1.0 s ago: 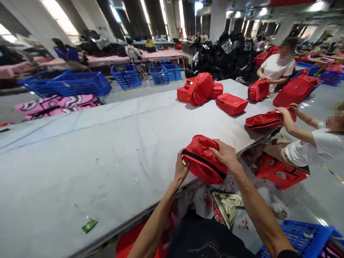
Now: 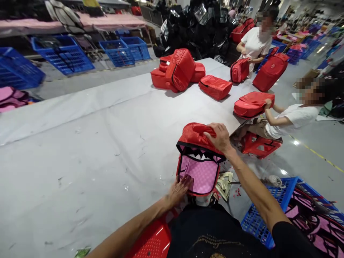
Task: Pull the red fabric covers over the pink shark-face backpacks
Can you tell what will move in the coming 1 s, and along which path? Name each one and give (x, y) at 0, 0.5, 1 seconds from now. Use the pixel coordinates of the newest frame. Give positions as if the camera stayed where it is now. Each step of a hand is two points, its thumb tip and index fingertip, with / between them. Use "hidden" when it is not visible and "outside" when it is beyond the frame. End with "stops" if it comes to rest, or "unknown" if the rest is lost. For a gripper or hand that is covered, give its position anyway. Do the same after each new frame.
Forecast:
red inside-out backpack with pink interior: (199, 158) (199, 167) (214, 186)
left hand: (187, 197)/(193, 183) (207, 174)/(210, 166) (208, 204)/(215, 202)
right hand: (204, 133)/(206, 126) (203, 160)/(202, 145) (234, 181)/(233, 172)

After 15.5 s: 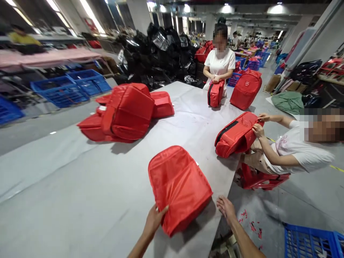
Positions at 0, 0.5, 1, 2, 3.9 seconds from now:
red inside-out backpack with pink interior: (179, 188) outside hidden outside hidden
left hand: (170, 203)/(167, 202) outside unknown
right hand: (218, 195)/(217, 199) outside unknown

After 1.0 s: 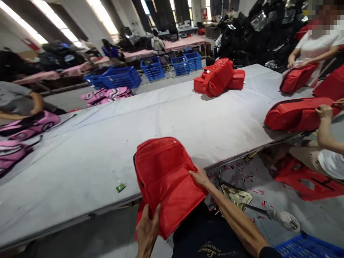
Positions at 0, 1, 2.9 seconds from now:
red inside-out backpack with pink interior: (168, 183) (192, 139) (197, 157)
left hand: (158, 205)/(155, 206) (177, 148)/(180, 144) unknown

